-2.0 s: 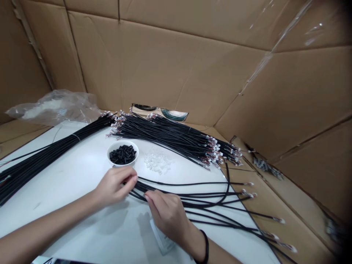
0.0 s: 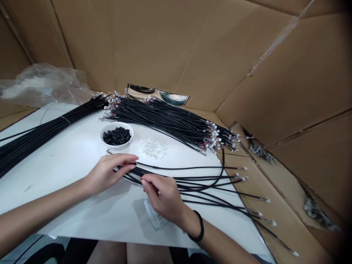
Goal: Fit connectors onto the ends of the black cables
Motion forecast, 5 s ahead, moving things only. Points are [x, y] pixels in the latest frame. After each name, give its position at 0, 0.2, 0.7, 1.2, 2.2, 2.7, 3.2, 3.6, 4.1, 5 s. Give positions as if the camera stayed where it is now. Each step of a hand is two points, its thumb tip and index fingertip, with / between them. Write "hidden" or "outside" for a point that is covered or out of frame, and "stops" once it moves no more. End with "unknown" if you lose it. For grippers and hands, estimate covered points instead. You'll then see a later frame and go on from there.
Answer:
small black connector sleeve: [134, 164] [140, 173] [138, 176] [137, 177] [139, 178] [139, 180] [138, 180] [137, 177] [137, 179] [142, 179]
left hand: [132, 164]/[136, 159] [132, 171]/[141, 163] [136, 177]/[143, 169] [136, 178]/[143, 172] [138, 178]/[141, 173] [136, 179]/[142, 177] [137, 180]/[145, 177] [137, 178]/[143, 174] [138, 182]/[142, 179] [137, 175]/[134, 179]
right hand: [145, 181]/[140, 184] [148, 178]/[144, 185] [146, 178]/[143, 187] [145, 179]/[142, 187] [143, 181]/[137, 185] [141, 182]/[140, 188] [142, 179]/[139, 184] [143, 180]/[138, 182] [142, 180]/[139, 186] [140, 182]/[136, 177]

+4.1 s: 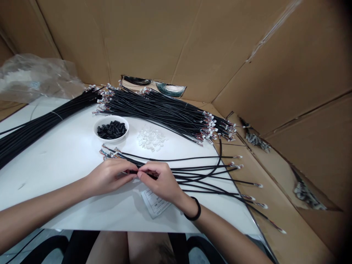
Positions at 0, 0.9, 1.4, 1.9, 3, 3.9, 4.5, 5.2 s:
small black connector sleeve: [133, 172] [139, 171] [144, 174] [146, 173] [143, 175] stops
left hand: [134, 175]/[138, 172] [133, 168]/[131, 173] [133, 171]/[131, 177] [134, 173]/[135, 175] [133, 174]/[132, 181] [134, 175]/[133, 180] [133, 175]/[134, 180] [133, 173]/[130, 180]
right hand: [138, 173]/[136, 178] [136, 175]/[132, 170] [135, 176]/[134, 177] [139, 171]/[135, 172] [136, 178]/[136, 175] [135, 178]/[137, 178] [138, 178]/[138, 181] [137, 177]/[144, 187]

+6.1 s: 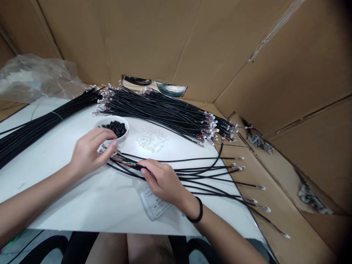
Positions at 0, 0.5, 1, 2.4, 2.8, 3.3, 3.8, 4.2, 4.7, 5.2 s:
black cable with colored wire ends: [201, 172] [202, 172] [202, 173] [201, 172] [201, 172] [201, 172] [201, 172] [201, 172] [199, 169] [189, 172]
small black connector sleeve: [139, 167] [137, 173] [134, 174] [134, 174] [134, 174] [134, 174] [133, 174] [136, 174] hidden hidden
small black connector sleeve: hidden hidden hidden hidden hidden hidden [107, 137] [115, 139] [130, 173] [130, 172]
left hand: [116, 142]/[116, 140] [108, 130]/[103, 132] [115, 137]/[111, 139] [117, 140]/[115, 141] [118, 141]/[117, 140] [119, 141]/[116, 146] [114, 137]/[116, 136] [115, 142]/[118, 141] [128, 168]/[134, 171] unknown
right hand: [143, 170]/[136, 165] [142, 173]/[135, 170] [141, 175]/[134, 172] [140, 175]/[134, 173] [140, 176]/[134, 173] [140, 176]/[134, 174] [140, 176]/[134, 173] [142, 174]/[131, 166] [135, 177]/[132, 175] [136, 177]/[132, 177]

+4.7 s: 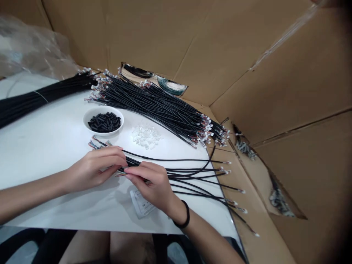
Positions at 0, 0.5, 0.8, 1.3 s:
black cable with colored wire ends: [193, 172] [184, 174] stops

